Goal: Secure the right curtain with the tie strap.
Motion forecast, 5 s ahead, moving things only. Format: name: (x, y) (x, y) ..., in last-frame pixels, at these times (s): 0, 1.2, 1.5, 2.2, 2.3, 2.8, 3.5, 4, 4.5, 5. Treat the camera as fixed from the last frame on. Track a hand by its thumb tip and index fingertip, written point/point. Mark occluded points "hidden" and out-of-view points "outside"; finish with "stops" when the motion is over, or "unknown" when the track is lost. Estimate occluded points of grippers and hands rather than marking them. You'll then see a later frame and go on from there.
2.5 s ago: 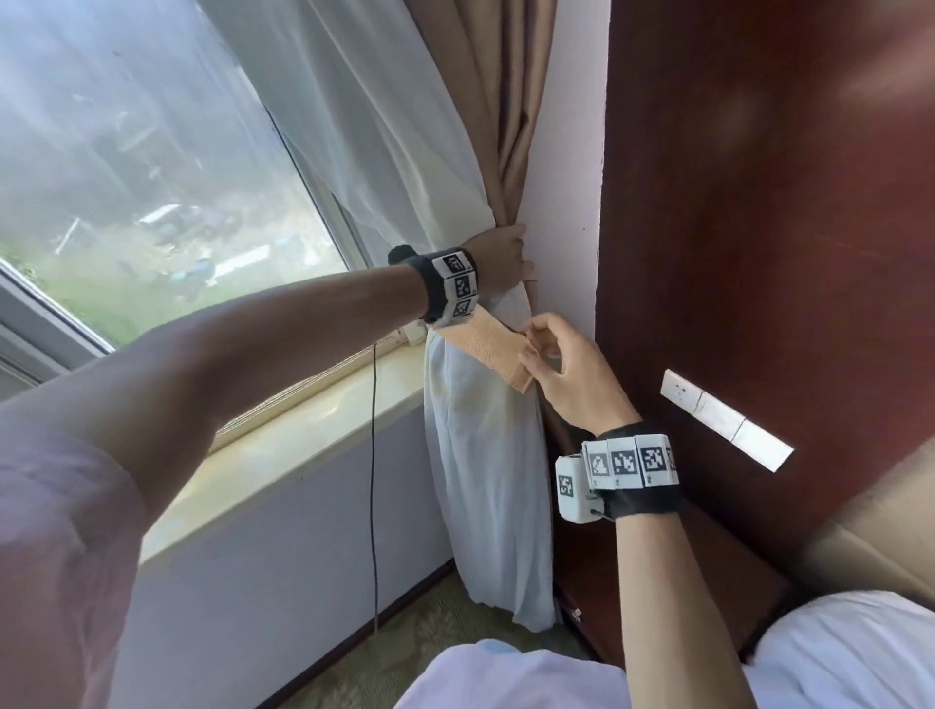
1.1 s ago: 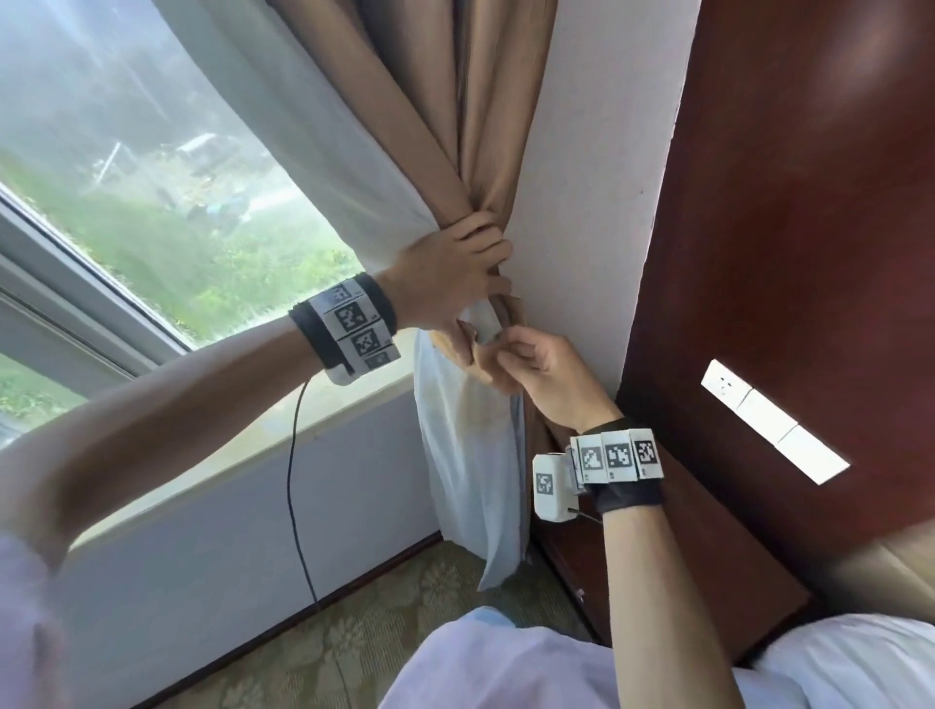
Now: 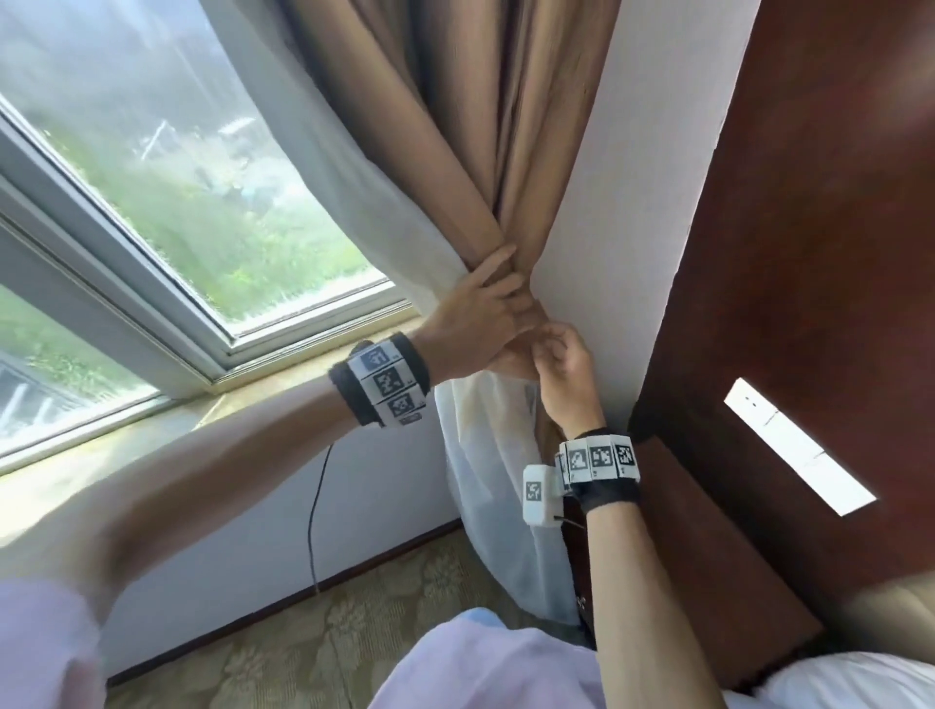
brown curtain with white sheer: (482, 212) (464, 234) (462, 235) (473, 240) (474, 239) (478, 237) (483, 231) (489, 217) (497, 212) (504, 210)
tan fabric tie strap: (514, 361) (492, 341) (494, 334) (493, 339) (492, 339) (495, 336) (513, 314) (533, 311) (546, 308) (551, 305)
left hand: (506, 349)/(517, 323) (459, 317)/(479, 305) (476, 312)/(482, 301) (471, 315)/(481, 306) (469, 314)/(481, 304) (484, 312)/(479, 303) (508, 301)/(495, 284) (516, 303)/(515, 291) (529, 310)/(520, 291) (546, 294)/(531, 305)
right hand: (538, 349)/(539, 334) (506, 321)/(501, 316) (512, 310)/(503, 306) (505, 310)/(498, 309) (507, 308)/(502, 309) (502, 303)/(499, 316) (515, 306)/(527, 335) (525, 329)/(526, 331) (534, 340)/(538, 333) (535, 336)/(543, 333)

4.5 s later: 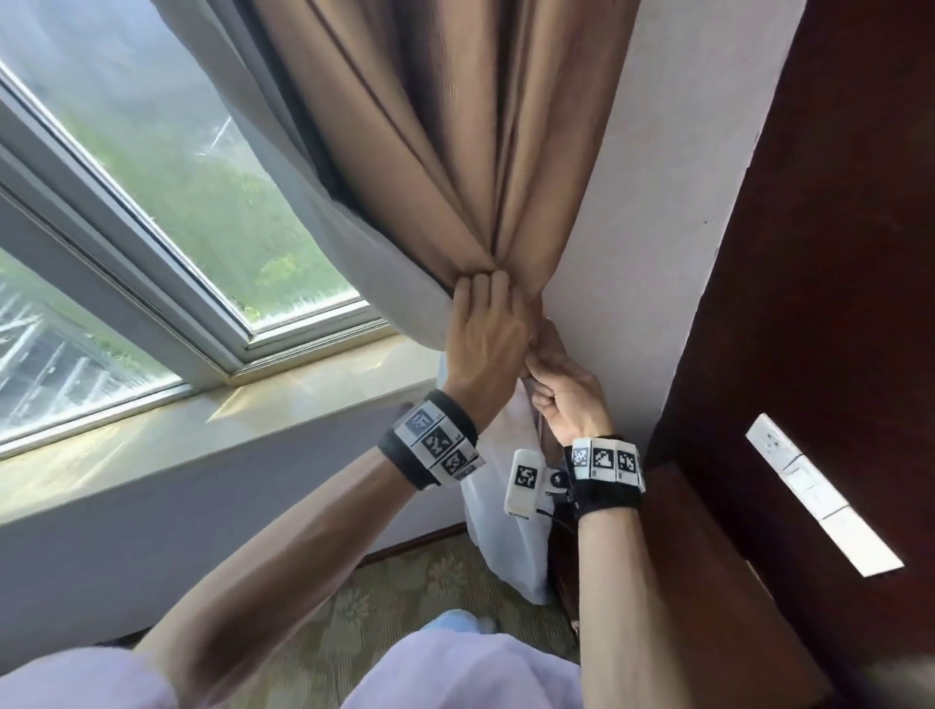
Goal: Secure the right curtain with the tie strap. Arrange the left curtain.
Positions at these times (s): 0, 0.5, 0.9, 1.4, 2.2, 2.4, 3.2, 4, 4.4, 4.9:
brown curtain with white sheer: (489, 234) (494, 233) (492, 242) (502, 250) (527, 252) (536, 256) hidden hidden hidden hidden
tan fabric tie strap: (538, 333) (542, 331) (512, 354) (510, 368) (560, 358) (548, 361) hidden hidden hidden hidden
left hand: (517, 336)/(509, 315) (533, 322)/(519, 331) (521, 330)/(510, 330) (491, 345)/(475, 340) (566, 361)/(547, 337) (532, 370)/(539, 333) outside outside outside outside
right hand: (526, 364)/(529, 358) (526, 361)/(535, 358) (526, 357)/(529, 327) (526, 351)/(532, 337) (548, 356)/(557, 350) (557, 336)/(560, 329) outside outside outside outside

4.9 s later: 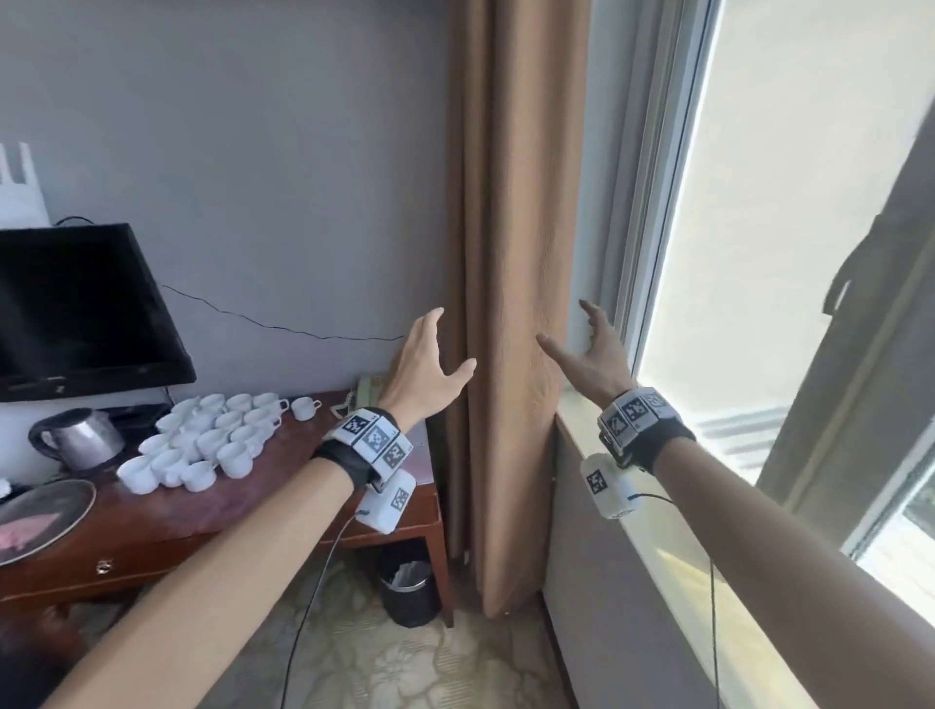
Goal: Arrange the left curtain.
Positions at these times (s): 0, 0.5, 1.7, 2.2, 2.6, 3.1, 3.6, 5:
brown curtain with white sheer: (514, 292) (514, 292) (450, 217) (443, 236) (452, 216) (438, 218) (456, 215) (468, 212)
left hand: (470, 359)/(437, 310) (485, 261)/(428, 223) (458, 201)/(446, 208) (443, 198)/(439, 194) (462, 200)/(454, 198) (429, 192)/(414, 183) (458, 186)/(456, 202) (479, 192)/(474, 194)
right hand: (540, 334)/(582, 300) (514, 245)/(548, 233) (440, 233)/(432, 221) (486, 200)/(499, 195) (457, 233)/(445, 217) (487, 183)/(514, 182) (457, 201)/(455, 201) (455, 218)/(467, 202)

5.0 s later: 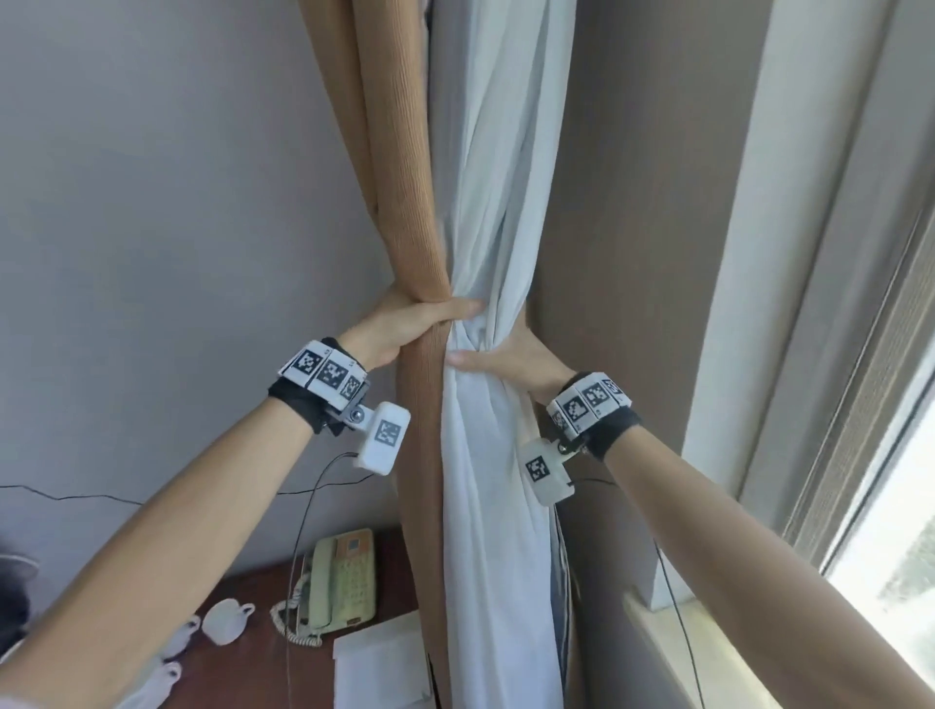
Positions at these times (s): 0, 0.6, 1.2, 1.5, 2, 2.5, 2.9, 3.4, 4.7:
brown curtain with white sheer: (456, 285) (507, 325) (467, 351) (481, 358) (509, 395) (504, 378) (480, 387) (487, 394) (470, 409)
left hand: (489, 307)/(476, 297) (462, 349)/(461, 349) (428, 368)/(433, 366) (446, 450)/(441, 445) (562, 501)/(528, 499) (439, 504)/(414, 490) (531, 513)/(545, 489) (437, 536)/(435, 518) (358, 524)/(366, 525)
right hand: (442, 363)/(461, 308) (518, 360)/(506, 335) (467, 350)/(477, 321) (476, 337)/(500, 309) (489, 370)/(489, 340) (502, 347)/(511, 316) (473, 338)/(493, 311) (487, 341)/(509, 318) (468, 329)/(507, 302)

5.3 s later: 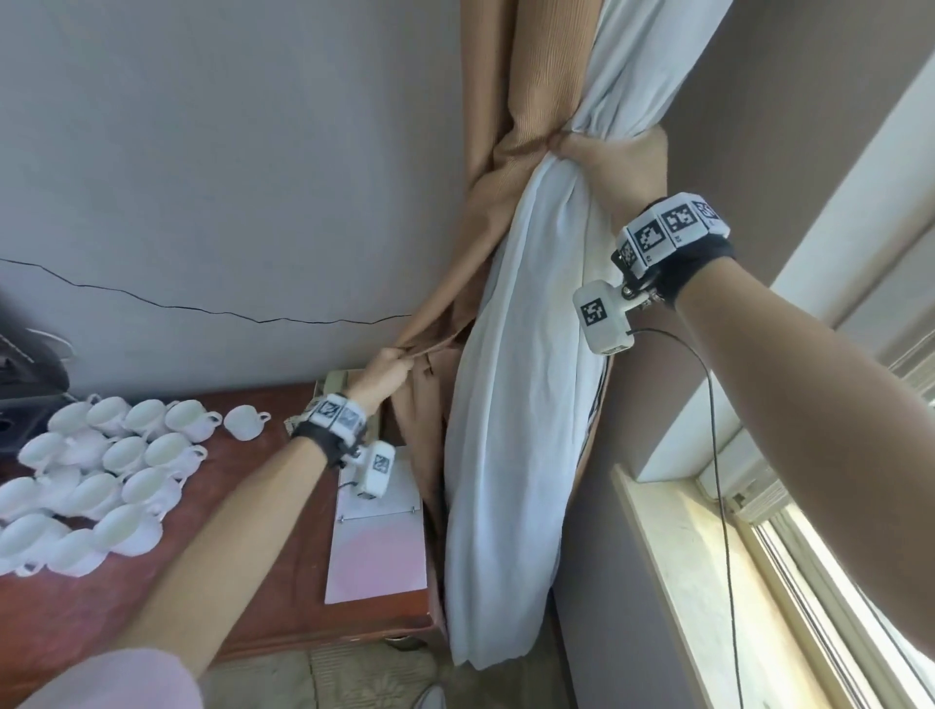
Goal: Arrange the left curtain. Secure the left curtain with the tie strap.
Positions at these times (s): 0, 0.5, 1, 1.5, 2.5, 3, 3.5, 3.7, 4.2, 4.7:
brown curtain with white sheer: (533, 234) (500, 229) (532, 216) (559, 212) (523, 222) (527, 227) (542, 229) (547, 245) (591, 260) (521, 317)
tan fabric tie strap: (427, 383) (416, 406) (537, 466) (541, 494) (409, 385) (461, 400) (494, 371) (524, 390) (579, 377) (518, 433)
left hand: (409, 364)/(423, 369) (370, 359)/(356, 329) (532, 401)/(519, 353) (539, 375)/(528, 340) (305, 368)/(310, 356) (454, 382)/(462, 373) (514, 365)/(439, 275) (541, 398)/(531, 345) (594, 376)/(577, 354) (440, 424)/(417, 383)
right hand: (552, 136)/(599, 120) (523, 124)/(566, 119) (541, 131)/(586, 118) (571, 141)/(611, 126) (539, 140)/(583, 116) (545, 144)/(591, 123) (554, 165)/(584, 125) (550, 198)/(552, 150) (605, 178)/(653, 150) (498, 389)/(513, 323)

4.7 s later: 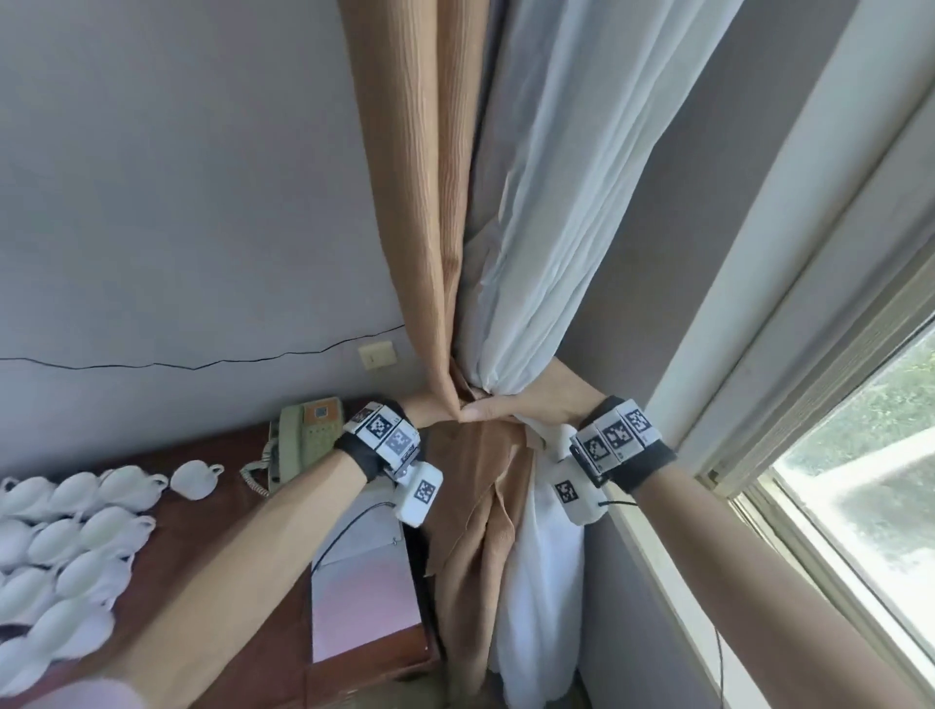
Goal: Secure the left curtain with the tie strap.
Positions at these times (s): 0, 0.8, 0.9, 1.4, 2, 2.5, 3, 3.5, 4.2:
brown curtain with white sheer: (475, 336) (508, 306) (509, 306) (504, 310) (508, 313) (510, 321) (515, 321) (512, 315) (527, 316)
tan fabric tie strap: (489, 460) (497, 436) (500, 447) (431, 371) (476, 414) (486, 432) (472, 433) (433, 373) (480, 400)
left hand: (405, 464)/(373, 427) (486, 442)/(472, 436) (496, 466)/(487, 461) (419, 332)/(422, 312) (476, 407)/(423, 385) (455, 426)/(460, 391) (449, 431)/(448, 435) (413, 345)/(398, 329) (474, 368)/(487, 347)
right hand: (461, 417)/(467, 341) (489, 345)/(510, 317) (492, 344)/(510, 321) (491, 352)/(513, 317) (492, 352)/(520, 316) (492, 352)/(521, 317) (492, 354)/(523, 315) (484, 352)/(520, 312) (498, 350)/(526, 312)

